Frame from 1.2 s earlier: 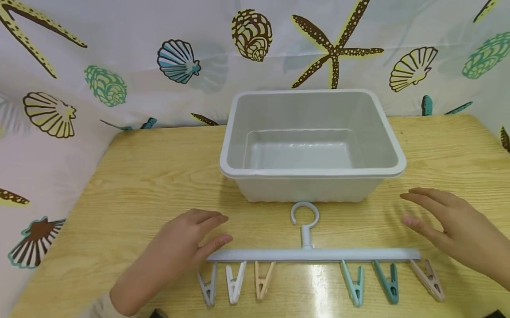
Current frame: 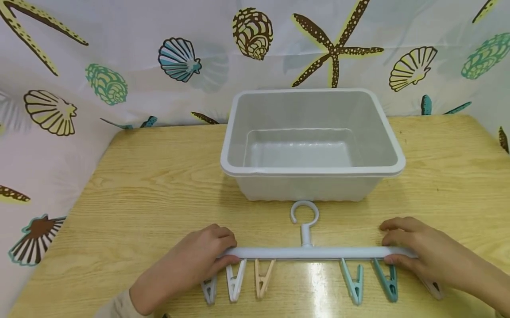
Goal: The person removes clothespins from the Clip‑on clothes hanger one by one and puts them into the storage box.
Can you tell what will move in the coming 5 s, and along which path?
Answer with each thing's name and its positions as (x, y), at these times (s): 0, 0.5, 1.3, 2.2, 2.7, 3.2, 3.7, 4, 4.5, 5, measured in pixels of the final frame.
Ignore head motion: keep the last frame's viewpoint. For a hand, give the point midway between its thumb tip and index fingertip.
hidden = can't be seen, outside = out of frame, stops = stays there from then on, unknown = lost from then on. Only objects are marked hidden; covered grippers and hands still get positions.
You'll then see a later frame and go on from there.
white clip-on clothes hanger: (308, 253) (308, 253) (309, 258) (314, 247) (311, 215) (301, 160) (284, 137) (292, 130) (287, 132) (281, 141)
pinkish beige clothespin: (435, 289) (435, 289) (437, 290) (426, 260) (422, 201) (417, 184) (412, 168) (421, 168) (417, 166) (402, 171)
dark teal clothespin: (389, 281) (389, 281) (395, 283) (382, 254) (390, 217) (394, 177) (381, 165) (382, 158) (378, 157) (365, 164)
mint green clothespin: (354, 283) (354, 283) (358, 285) (352, 261) (356, 202) (352, 180) (335, 165) (338, 160) (334, 160) (324, 169)
left hand: (227, 247) (225, 247) (221, 252) (216, 249) (185, 217) (194, 168) (231, 138) (234, 131) (236, 137) (229, 147)
right hand: (357, 245) (358, 247) (368, 252) (385, 240) (400, 214) (402, 152) (385, 136) (389, 130) (383, 130) (382, 133)

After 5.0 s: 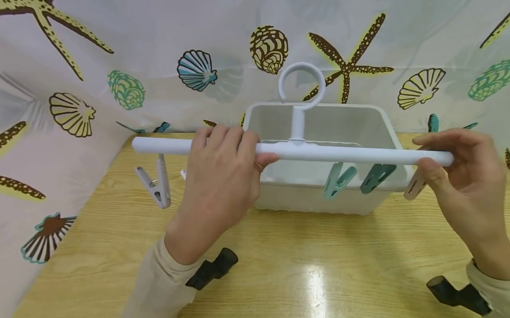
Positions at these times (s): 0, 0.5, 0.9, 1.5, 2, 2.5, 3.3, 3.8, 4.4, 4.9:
white clip-on clothes hanger: (297, 151) (285, 145) (285, 153) (288, 157) (291, 158) (291, 157) (293, 156) (298, 159) (295, 160) (293, 161)
pinkish beige clothespin: (415, 185) (419, 175) (430, 178) (439, 182) (442, 182) (442, 185) (446, 190) (457, 198) (460, 204) (461, 200)
dark teal clothespin: (377, 177) (365, 168) (364, 176) (367, 177) (371, 178) (372, 178) (374, 181) (380, 186) (377, 185) (373, 186)
mint green clothespin: (338, 180) (330, 173) (330, 181) (334, 183) (337, 184) (338, 185) (338, 186) (343, 190) (341, 190) (337, 190)
left hand: (247, 154) (238, 150) (239, 160) (242, 165) (243, 165) (243, 161) (244, 160) (246, 163) stops
right hand: (395, 147) (379, 169) (383, 176) (402, 185) (405, 182) (404, 184) (406, 189) (413, 192) stops

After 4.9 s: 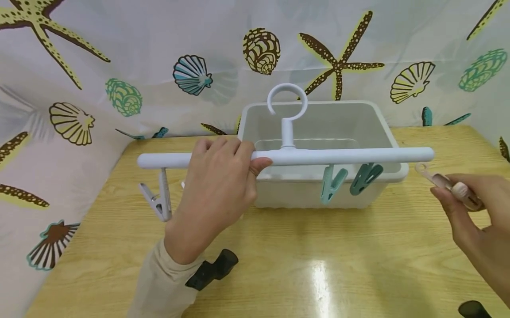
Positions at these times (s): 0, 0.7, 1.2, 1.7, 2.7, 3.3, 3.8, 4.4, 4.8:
pinkish beige clothespin: (453, 188) (450, 157) (427, 136) (416, 126) (396, 104) (381, 100) (350, 133) (317, 169) (317, 169)
right hand: (410, 184) (422, 151) (402, 135) (395, 126) (377, 109) (357, 109) (351, 110) (382, 118) (384, 136)

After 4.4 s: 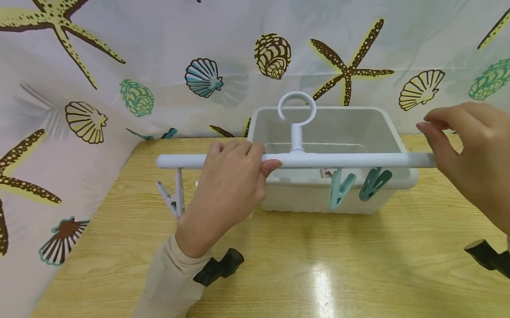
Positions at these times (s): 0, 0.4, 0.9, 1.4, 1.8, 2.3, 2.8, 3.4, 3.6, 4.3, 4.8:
white clip-on clothes hanger: (297, 160) (298, 160) (299, 160) (301, 160) (301, 162) (302, 161) (303, 162) (305, 160) (308, 158) (303, 153) (302, 152)
dark teal clothespin: (374, 184) (375, 185) (376, 184) (378, 185) (378, 186) (385, 194) (395, 195) (398, 199) (400, 197) (395, 191) (392, 195)
left hand: (249, 167) (248, 167) (251, 167) (252, 167) (253, 167) (253, 166) (254, 166) (257, 161) (258, 158) (256, 156) (255, 154)
right hand: (393, 125) (396, 142) (383, 181) (354, 203) (358, 192) (356, 192) (368, 194) (370, 200) (371, 200) (367, 192) (366, 191)

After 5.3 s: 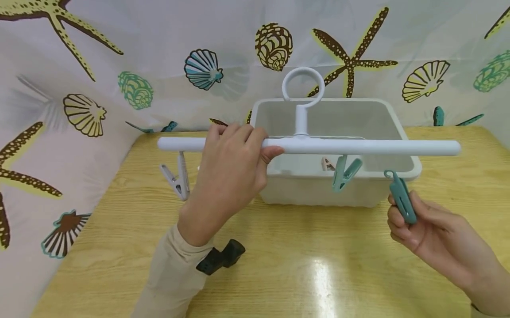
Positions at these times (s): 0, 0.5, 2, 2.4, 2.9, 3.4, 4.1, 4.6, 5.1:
dark teal clothespin: (402, 198) (421, 193) (409, 131) (398, 125) (384, 118) (376, 112) hidden hidden hidden
right hand: (376, 196) (388, 191) (387, 136) (378, 129) (362, 128) (351, 122) (348, 122) (350, 134) (332, 164)

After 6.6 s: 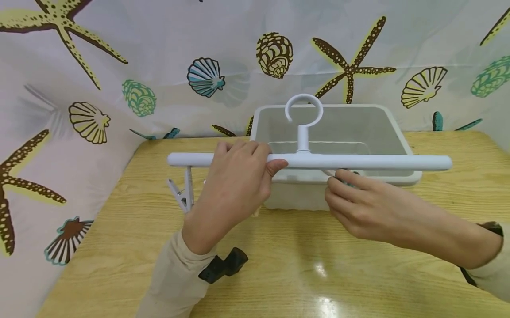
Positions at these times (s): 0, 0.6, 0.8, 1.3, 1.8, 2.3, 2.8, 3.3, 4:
white clip-on clothes hanger: (304, 161) (303, 162) (304, 161) (305, 163) (307, 165) (307, 164) (295, 152) (299, 152) (294, 146)
mint green clothespin: (346, 178) (343, 178) (342, 178) (339, 178) (331, 181) (337, 185) (350, 167) (362, 168) (356, 171)
right hand: (318, 190) (316, 196) (315, 198) (313, 200) (310, 198) (314, 195) (323, 186) (334, 167) (333, 176)

